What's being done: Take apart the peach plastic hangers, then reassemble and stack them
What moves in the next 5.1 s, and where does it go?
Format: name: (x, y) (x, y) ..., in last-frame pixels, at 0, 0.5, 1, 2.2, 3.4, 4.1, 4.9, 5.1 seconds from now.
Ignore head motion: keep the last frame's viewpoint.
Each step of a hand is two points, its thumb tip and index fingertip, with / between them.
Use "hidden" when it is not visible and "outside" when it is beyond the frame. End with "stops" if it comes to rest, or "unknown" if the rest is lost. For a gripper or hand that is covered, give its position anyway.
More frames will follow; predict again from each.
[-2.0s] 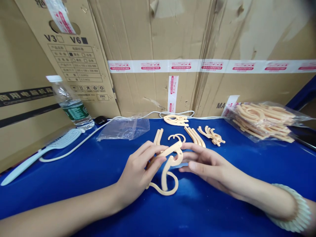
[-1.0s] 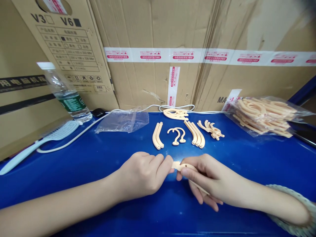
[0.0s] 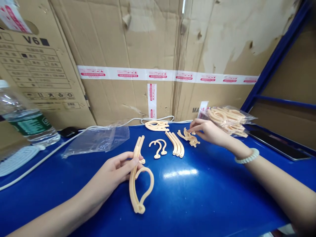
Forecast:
peach curved hanger arm: (132, 183) (138, 179) (140, 180) (124, 150) (134, 144) stops
peach hanger hook: (151, 182) (157, 166) (165, 158) (169, 163) (159, 146) stops
left hand: (141, 155)/(144, 159) (140, 154)/(140, 159) (141, 168)/(139, 151) (141, 172)/(143, 174) (145, 185)/(152, 160) (144, 188)/(153, 161) (145, 185)/(152, 158) (144, 184)/(151, 158)
right hand: (192, 131)/(186, 134) (171, 173)/(157, 159) (158, 201)/(158, 188) (162, 172)/(164, 169) (175, 151)/(169, 148) (176, 155)/(171, 152) (194, 147)/(186, 144) (193, 144)/(187, 143)

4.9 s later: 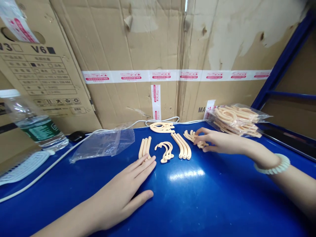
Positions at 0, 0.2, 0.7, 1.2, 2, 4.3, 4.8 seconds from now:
left hand: (153, 192)/(159, 163) (152, 190)/(158, 162) (151, 186)/(157, 162) (143, 173)/(148, 169) (153, 199)/(156, 161) (149, 193)/(160, 194) (148, 196)/(159, 195)
right hand: (203, 150)/(194, 146) (202, 147)/(195, 145) (203, 146)/(191, 136) (198, 138)/(192, 134) (186, 190)/(177, 151) unknown

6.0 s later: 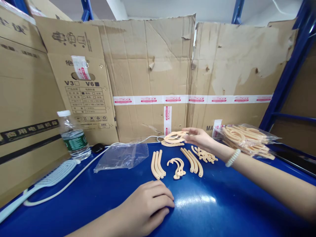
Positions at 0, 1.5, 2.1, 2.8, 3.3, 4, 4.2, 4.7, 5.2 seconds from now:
peach curved hanger arm: (174, 139) (164, 175) (162, 181) (170, 227) outside (159, 209) (160, 202) (168, 204) (173, 202)
peach hanger hook: hidden (168, 174) (167, 179) (151, 236) (151, 235) (152, 233) (161, 212) (171, 205) (176, 200)
peach curved hanger arm: hidden (195, 187) (188, 188) (177, 206) (179, 208) (160, 223) (165, 212) (176, 208) (180, 195)
small peach hanger end piece: hidden (190, 159) (204, 148) (210, 183) (214, 204) (212, 143) (213, 141) (209, 151) hidden
small peach hanger end piece: hidden (158, 165) (160, 165) hidden hidden hidden hidden (161, 186) (168, 184)
left hand: (167, 208)/(180, 210) (165, 174)/(163, 175) (163, 175)/(161, 184) (186, 203)/(178, 203) (182, 206)/(182, 225) (175, 183)/(177, 200) (170, 178)/(174, 182) (171, 177)/(174, 175) (167, 168)/(174, 174)
right hand: (182, 137)/(180, 131) (201, 162)/(199, 167) (203, 157)/(202, 161) (193, 195)/(192, 196) (197, 202)/(188, 208) (205, 155)/(204, 160) (215, 150)/(208, 140) (208, 152)/(202, 148) (189, 226)/(180, 227)

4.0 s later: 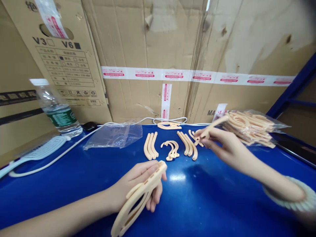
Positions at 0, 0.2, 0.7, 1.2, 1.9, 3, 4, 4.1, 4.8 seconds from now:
peach curved hanger arm: (134, 197) (133, 192) (143, 189) (151, 190) (156, 176) (152, 172) stops
peach hanger hook: (132, 213) (145, 193) (158, 186) (164, 182) (168, 170) (164, 165) stops
peach curved hanger arm: (142, 204) (150, 193) (164, 189) (168, 177) (196, 164) (186, 140) (181, 142) stops
small peach hanger end piece: (212, 126) (213, 125) (206, 135) hidden hidden hidden hidden hidden hidden
small peach hanger end piece: hidden hidden (149, 167) (157, 166) (157, 156) (153, 150) stops
left hand: (164, 165)/(165, 181) (159, 160)/(164, 164) (160, 159)/(165, 156) (157, 149)/(165, 156) (162, 165)/(168, 167) (159, 155)/(163, 164) stops
right hand: (202, 138)/(200, 143) (214, 134)/(208, 124) (205, 136)/(199, 132) (174, 207)/(165, 206) (182, 183)/(180, 195) (196, 150)/(183, 152) (190, 159)/(182, 149) (190, 158)/(183, 151) (190, 156)/(181, 148)

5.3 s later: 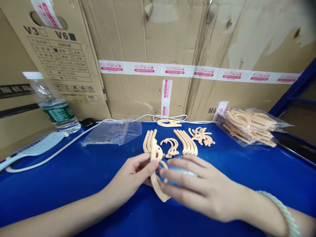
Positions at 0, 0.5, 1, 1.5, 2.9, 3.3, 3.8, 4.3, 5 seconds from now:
peach curved hanger arm: (154, 177) (149, 176) (150, 174) (153, 167) (133, 174) (147, 174) (151, 182) (154, 175) (141, 173)
peach hanger hook: (165, 168) (171, 166) (169, 180) (155, 189) (148, 174) (165, 167) (167, 166) (183, 159) (183, 165)
small peach hanger end piece: (159, 153) (157, 152) (168, 158) (194, 186) (215, 122) (206, 135) hidden hidden hidden
left hand: (163, 161)/(165, 163) (158, 162)/(159, 168) (159, 167)/(165, 167) (158, 169)/(163, 160) (150, 150)/(153, 152) (150, 151)/(151, 151) (158, 158)/(155, 158) (152, 156)/(150, 142) (168, 191)/(166, 195)
right hand: (180, 190)/(163, 183) (178, 193)/(163, 189) (181, 177)/(167, 167) (177, 167)/(173, 168) (210, 127)/(204, 128) (211, 134)/(201, 135) (176, 206)/(164, 188) (179, 194)/(174, 186) (174, 204)/(174, 196)

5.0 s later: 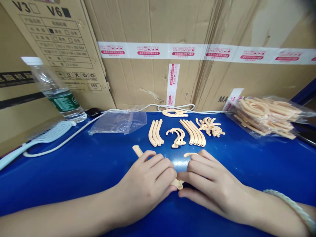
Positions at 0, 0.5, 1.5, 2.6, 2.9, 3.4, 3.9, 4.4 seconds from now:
peach curved hanger arm: (148, 161) (148, 155) (148, 128) stops
peach hanger hook: (192, 155) (189, 157) (191, 153) (173, 131) (172, 125) stops
left hand: (176, 180)/(173, 183) (175, 182)/(170, 190) (149, 143)/(155, 144) (166, 178)/(165, 142) (162, 170)/(163, 139) (163, 169)/(163, 139) (161, 168)/(163, 138) (158, 165)/(163, 134)
right hand: (182, 193)/(181, 184) (182, 191)/(181, 189) (192, 156)/(185, 154) (171, 175)/(167, 144) (170, 156)/(164, 132) (197, 145)/(185, 139) (193, 136)/(188, 135) (210, 132)/(200, 123)

